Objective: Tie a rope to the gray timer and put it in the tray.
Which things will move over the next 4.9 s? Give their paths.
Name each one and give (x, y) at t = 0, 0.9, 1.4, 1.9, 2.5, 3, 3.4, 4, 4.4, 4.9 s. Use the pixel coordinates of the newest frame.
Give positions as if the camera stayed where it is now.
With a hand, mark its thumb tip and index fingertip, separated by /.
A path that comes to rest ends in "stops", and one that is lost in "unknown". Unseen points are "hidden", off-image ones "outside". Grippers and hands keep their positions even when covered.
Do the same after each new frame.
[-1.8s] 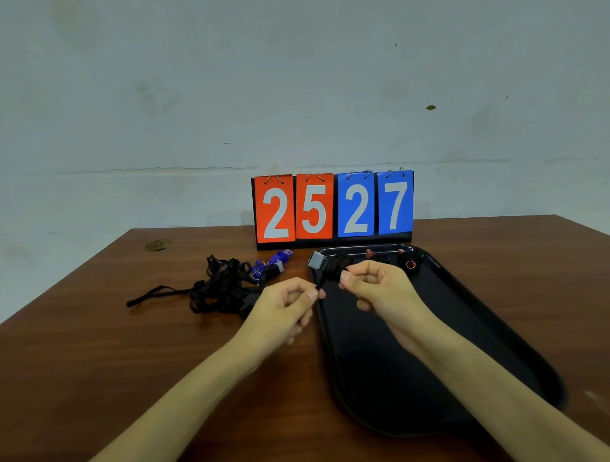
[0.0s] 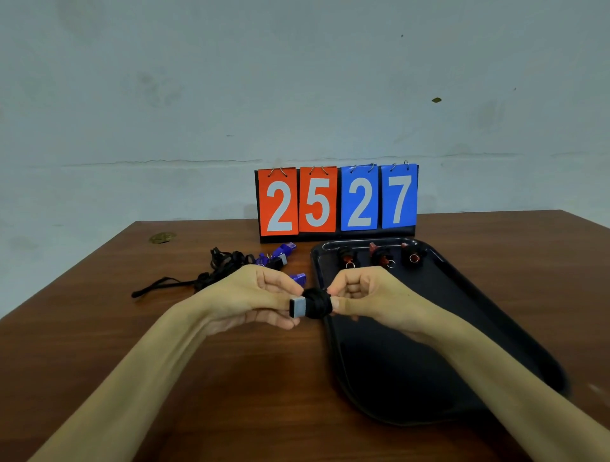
black whistle with gray tip and cord: (312, 304) (313, 310) (314, 308) (311, 315) (320, 296) (323, 291) (321, 311) (306, 324) (366, 280) (370, 285)
right hand: (324, 304)/(324, 304) (325, 313)/(325, 313) (327, 309)/(328, 309) (326, 315)/(325, 314) (330, 303)/(329, 304) (335, 303)/(333, 306) (335, 309)/(334, 306) (320, 319)/(322, 312) (378, 283)/(378, 281) (360, 286)/(378, 294)

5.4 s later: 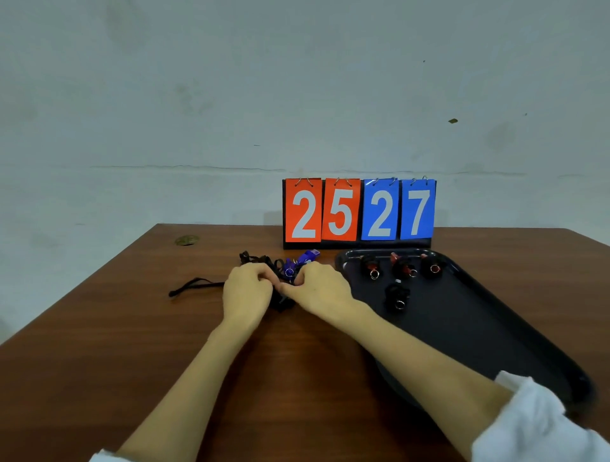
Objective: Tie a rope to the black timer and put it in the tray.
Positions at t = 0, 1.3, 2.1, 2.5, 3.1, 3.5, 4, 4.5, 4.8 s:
all-black whistle with cord: (279, 298) (328, 258) (464, 207) (431, 200) (398, 186) (358, 239) (359, 189) (359, 221) (343, 242)
left hand: (258, 283)/(279, 282) (342, 270)/(349, 273) (313, 245)/(302, 253) (293, 256)/(287, 267) (376, 223)/(375, 234) (362, 225)/(358, 229) (362, 189)/(374, 209) (373, 217)/(360, 229) (355, 212)/(346, 218)
right hand: (278, 282)/(300, 291) (335, 270)/(327, 261) (463, 210)/(462, 230) (426, 211)/(417, 220) (393, 194)/(386, 202) (365, 243)/(356, 239) (371, 202)/(366, 195) (365, 224)/(362, 217) (353, 244)/(347, 236)

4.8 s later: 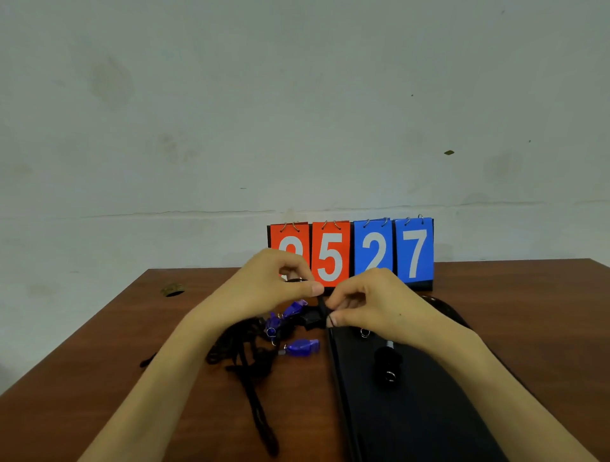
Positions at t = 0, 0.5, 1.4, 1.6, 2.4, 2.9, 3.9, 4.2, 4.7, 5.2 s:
all-black whistle with cord: (313, 317) (337, 253) (313, 307) (316, 283) (318, 320) (334, 262) (312, 307) (328, 266) (332, 258) (337, 270)
left hand: (325, 283)/(317, 287) (325, 271)/(329, 292) (332, 279)/(317, 301) (322, 263)/(320, 299) (335, 291)/(321, 305) (323, 267)/(327, 294) (330, 282)/(329, 292) (316, 268)/(323, 264) (316, 253)/(319, 244) (323, 270)/(326, 264)
right hand: (324, 318)/(319, 307) (348, 267)/(347, 261) (328, 312)/(322, 306) (331, 293)/(326, 288) (331, 320)/(328, 312) (345, 276)/(344, 268) (327, 315)/(323, 311) (337, 287)/(329, 287) (331, 279)/(314, 276) (333, 291)/(325, 290)

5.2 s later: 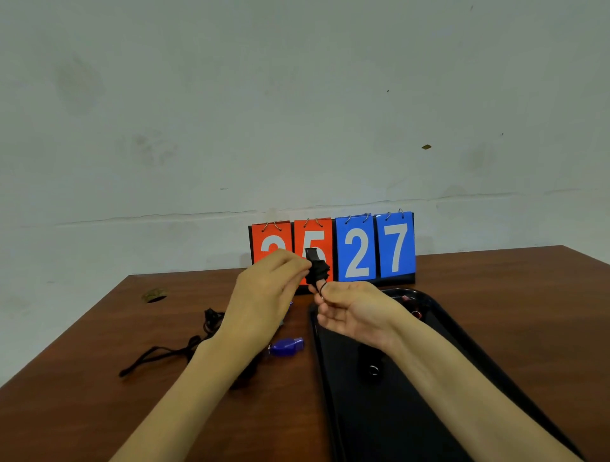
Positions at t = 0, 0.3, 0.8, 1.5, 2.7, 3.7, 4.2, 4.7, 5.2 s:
all-black whistle with cord: (316, 268) (315, 284) (314, 297) (315, 296) (314, 293) (315, 291) (313, 293) (376, 310) (416, 354)
left hand: (302, 268)/(306, 262) (303, 291)/(309, 285) (303, 311)/(311, 299) (310, 290)/(309, 270) (306, 285)/(312, 279) (302, 287)/(310, 278) (302, 299)/(306, 297) (367, 316)/(371, 291) (381, 373)/(378, 337)
right hand: (313, 289)/(305, 288) (313, 303)/(304, 304) (312, 316)/(304, 320) (314, 310)/(308, 314) (313, 316)/(306, 318) (311, 312)/(302, 314) (313, 311)/(304, 316) (385, 325)/(388, 340) (414, 354)/(431, 364)

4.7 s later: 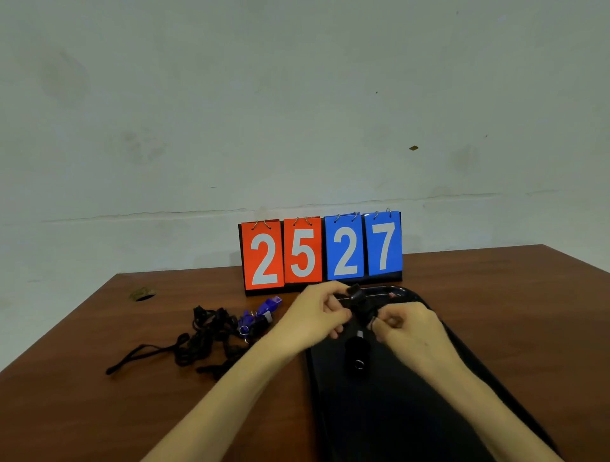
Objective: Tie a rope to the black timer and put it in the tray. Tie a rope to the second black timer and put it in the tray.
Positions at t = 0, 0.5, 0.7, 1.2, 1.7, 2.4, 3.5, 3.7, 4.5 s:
all-black whistle with cord: (361, 305) (407, 347) (404, 351) (393, 352) (381, 353) stops
black whistle with gray tip and cord: (261, 323) (261, 323) (261, 323) (260, 323) (259, 304) (349, 239) (338, 246) (310, 274) (326, 258)
left hand: (353, 312)/(357, 288) (366, 367)/(364, 333) (369, 374)/(362, 334) (266, 309)/(261, 302) (263, 307)/(252, 303) (265, 277)/(262, 278) (266, 286)/(267, 285) (282, 283)/(280, 284) (290, 279)/(293, 272)
right hand: (370, 320)/(373, 334) (398, 348)/(414, 357) (396, 350)/(414, 356) (365, 316)/(371, 328) (270, 307)/(268, 308) (348, 228)/(332, 239) (330, 246)/(331, 270) (285, 290)/(289, 294) (314, 265)/(318, 264)

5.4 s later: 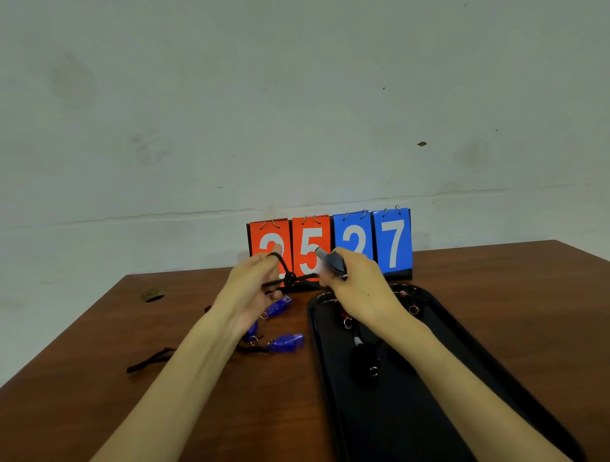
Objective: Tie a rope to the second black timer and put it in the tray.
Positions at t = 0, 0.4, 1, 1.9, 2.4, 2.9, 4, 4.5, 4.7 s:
black whistle with gray tip and cord: (331, 261) (341, 253) (348, 240) (351, 240) (344, 252) (339, 245) (394, 203) (356, 216) (326, 235)
left hand: (278, 253)/(275, 265) (278, 251)/(290, 238) (312, 261)/(297, 250) (322, 261)/(319, 251) (238, 248)/(241, 230) (254, 293)/(233, 294) (269, 281)/(259, 298) (270, 269)/(271, 275) (315, 250)/(340, 272)
right hand: (322, 266)/(322, 266) (326, 257)/(330, 261) (314, 258)/(330, 261) (320, 252)/(325, 258) (329, 258)/(329, 257) (335, 237)/(322, 253) (397, 199)/(388, 218) (349, 220)/(339, 226) (323, 237)/(323, 235)

